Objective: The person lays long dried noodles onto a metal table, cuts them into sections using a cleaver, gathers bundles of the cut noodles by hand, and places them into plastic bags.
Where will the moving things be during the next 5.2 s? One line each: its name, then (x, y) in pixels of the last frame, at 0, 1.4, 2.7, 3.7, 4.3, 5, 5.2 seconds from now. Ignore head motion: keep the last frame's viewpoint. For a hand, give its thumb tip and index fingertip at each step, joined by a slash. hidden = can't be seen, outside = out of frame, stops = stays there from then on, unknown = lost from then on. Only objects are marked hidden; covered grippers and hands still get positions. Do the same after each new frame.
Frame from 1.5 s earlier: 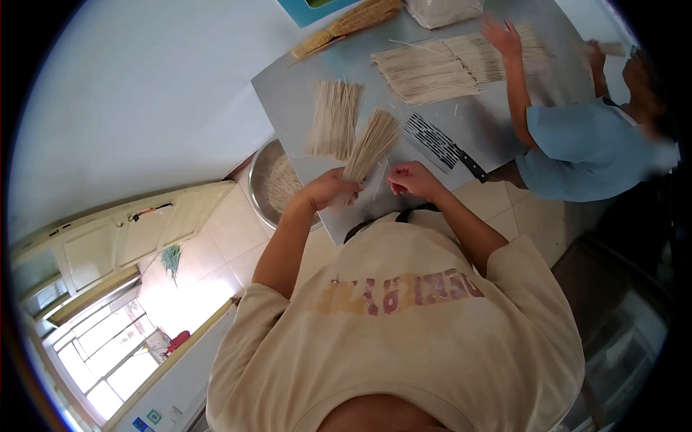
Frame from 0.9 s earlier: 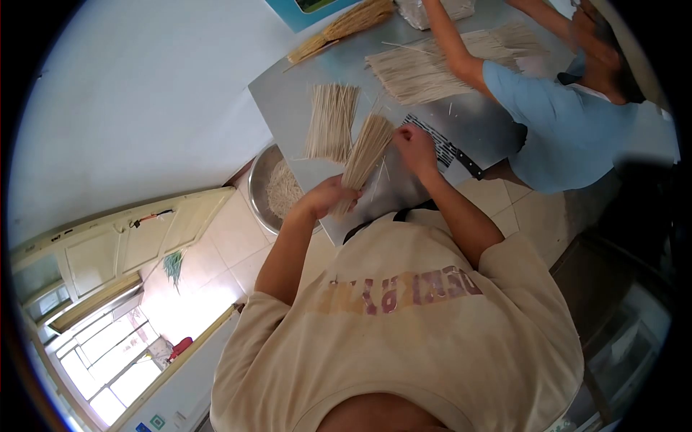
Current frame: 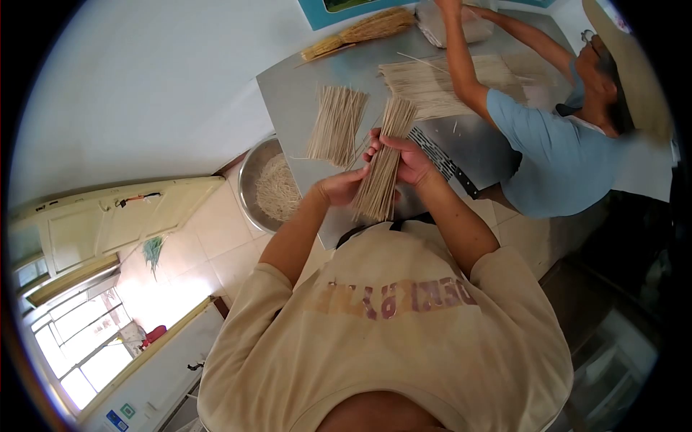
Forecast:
bundle of cut dried noodles: (386, 160) (394, 143) (422, 142) (431, 122) (441, 117) (431, 127) (424, 126)
left hand: (367, 166)/(393, 173) (375, 177)/(380, 155) (409, 173)/(422, 170) (443, 148)/(448, 147) (452, 150)/(458, 145) (436, 173)/(455, 156) (407, 157)/(425, 130)
right hand: (388, 138)/(369, 134) (383, 153)/(378, 144) (466, 113)/(411, 107) (446, 87)/(411, 93) (468, 78)/(421, 87) (434, 89)/(407, 87) (411, 108)/(403, 97)

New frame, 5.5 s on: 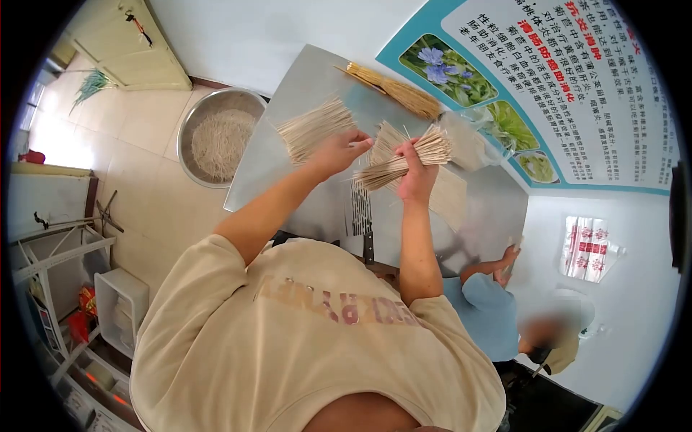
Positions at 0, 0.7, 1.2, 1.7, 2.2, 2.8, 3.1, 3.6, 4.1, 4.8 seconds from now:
bundle of cut dried noodles: (402, 161) (388, 173) (391, 178) (403, 181) (412, 184) (482, 138) (470, 140) (487, 135) hidden hidden
black-handled cleaver: (360, 217) (360, 217) (360, 217) (360, 217) (360, 217) (360, 217) (360, 217) (360, 217) (362, 206) (359, 200)
left hand: (371, 145)/(367, 142) (386, 191)/(386, 191) (391, 189)/(390, 193) (412, 196)/(406, 199) (402, 219)/(397, 216) (358, 148)/(361, 170) (304, 170)/(318, 185) (300, 182)/(292, 175) (325, 140)/(314, 114) (337, 144)/(334, 109)
right hand: (408, 145)/(413, 142) (434, 157)/(408, 140) (436, 168)/(408, 145) (435, 160)/(412, 148) (418, 178)/(409, 170) (496, 135)/(495, 136) (479, 135)/(480, 135) (496, 154)/(491, 150) (368, 229)/(376, 216) (361, 233)/(367, 226)

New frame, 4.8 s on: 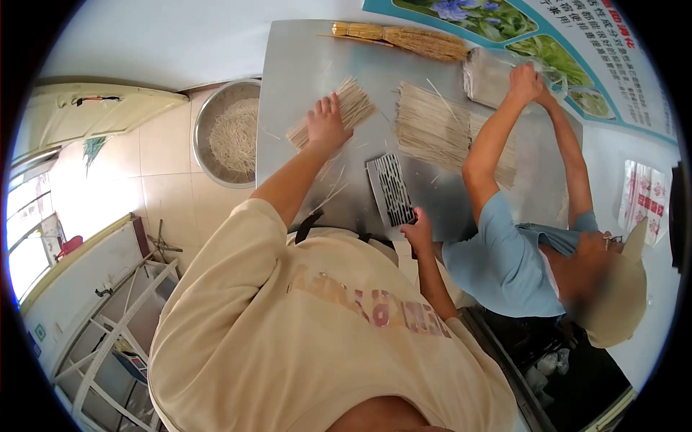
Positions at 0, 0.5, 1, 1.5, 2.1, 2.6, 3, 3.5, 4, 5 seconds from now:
bundle of cut dried noodles: (332, 114) (331, 126) (333, 129) (339, 176) (360, 131) (363, 139) (366, 158) (354, 141) (361, 129) (359, 131)
black-handled cleaver: (393, 195) (382, 156) (380, 154) (386, 183) (387, 196) stops
left hand: (352, 133)/(333, 93) (343, 128)/(339, 110) (345, 131)/(341, 114) (348, 174)/(351, 168) (351, 164)/(338, 116) (377, 153)/(377, 135) (369, 193)/(377, 190) (362, 162)/(370, 125) (371, 136)/(374, 123) (352, 159)/(345, 121)
right hand: (403, 225)/(408, 216) (389, 176)/(389, 170) (393, 175)/(390, 167) (398, 192)/(398, 184) (334, 145)/(336, 139) (367, 143)/(367, 127) (352, 139)/(344, 140) (344, 152)/(341, 136) (362, 147)/(368, 117) (344, 147)/(345, 137)

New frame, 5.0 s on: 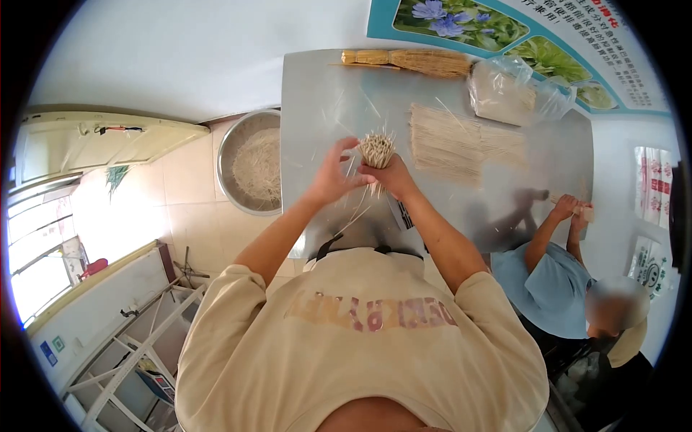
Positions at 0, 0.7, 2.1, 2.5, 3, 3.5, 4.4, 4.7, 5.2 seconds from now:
bundle of cut dried noodles: (375, 154) (373, 169) (399, 210) (387, 237) (401, 222) (399, 221) (403, 211) (393, 202) (394, 207)
left hand: (370, 182)/(361, 146) (378, 179)/(391, 149) (389, 237)/(403, 233) (383, 245)/(408, 249) (380, 217)/(401, 232) (361, 207)/(378, 211) (368, 183)/(365, 163) (390, 225)/(389, 205) (385, 216)/(389, 212)
right hand: (362, 171)/(363, 161) (369, 175)/(369, 154) (453, 172)/(388, 157) (433, 182)/(373, 175) (422, 184)/(405, 172) (431, 196)/(415, 182) (427, 158)/(422, 153) (433, 156)/(408, 150) (448, 174)/(413, 155)

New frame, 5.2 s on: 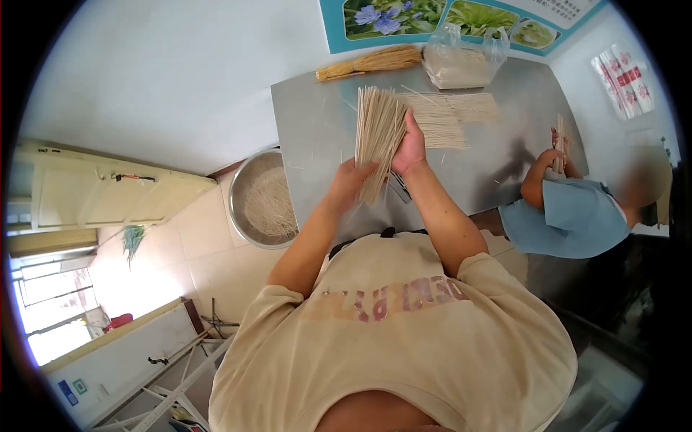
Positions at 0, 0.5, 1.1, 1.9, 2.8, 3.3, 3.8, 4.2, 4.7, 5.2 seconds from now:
bundle of cut dried noodles: (378, 143) (391, 141) (437, 134) (489, 57) (474, 50) (470, 49) (473, 42) stops
left hand: (376, 159)/(381, 162) (395, 175)/(389, 163) (389, 151)/(412, 148) (390, 130)/(406, 131) (456, 23)/(457, 29) (456, 21)/(459, 25) (458, 18)/(460, 22) (455, 18)/(457, 21) (449, 17)/(453, 20) (441, 19)/(448, 23)
right hand: (413, 109)/(382, 106) (421, 110)/(387, 108) (438, 118)/(438, 118) (483, 47)/(485, 51) (482, 48)/(482, 47) (469, 42)/(466, 42) (505, 42)/(513, 40) (485, 33)/(491, 30) (490, 37)/(490, 41) (513, 44)/(513, 46)

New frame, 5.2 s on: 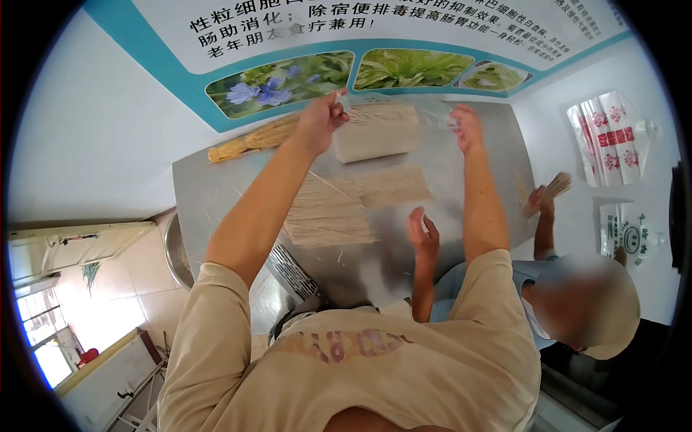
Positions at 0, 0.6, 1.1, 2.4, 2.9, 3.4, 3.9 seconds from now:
clear plastic bag of noodles: (378, 131) (381, 136) (381, 137) (367, 151) (266, 376) (235, 379) (247, 361)
left hand: (333, 94)/(349, 94) (353, 107)/(362, 106) (358, 116)/(366, 108) (292, 105)/(299, 120) (186, 359)/(199, 354) (210, 383)/(206, 366) (219, 390)/(215, 372)
right hand: (454, 107)/(456, 106) (463, 116)/(458, 114) (467, 123)/(461, 121) (489, 106)/(478, 112) (357, 301)/(347, 301) (279, 354)/(285, 355) (248, 322)/(249, 320)

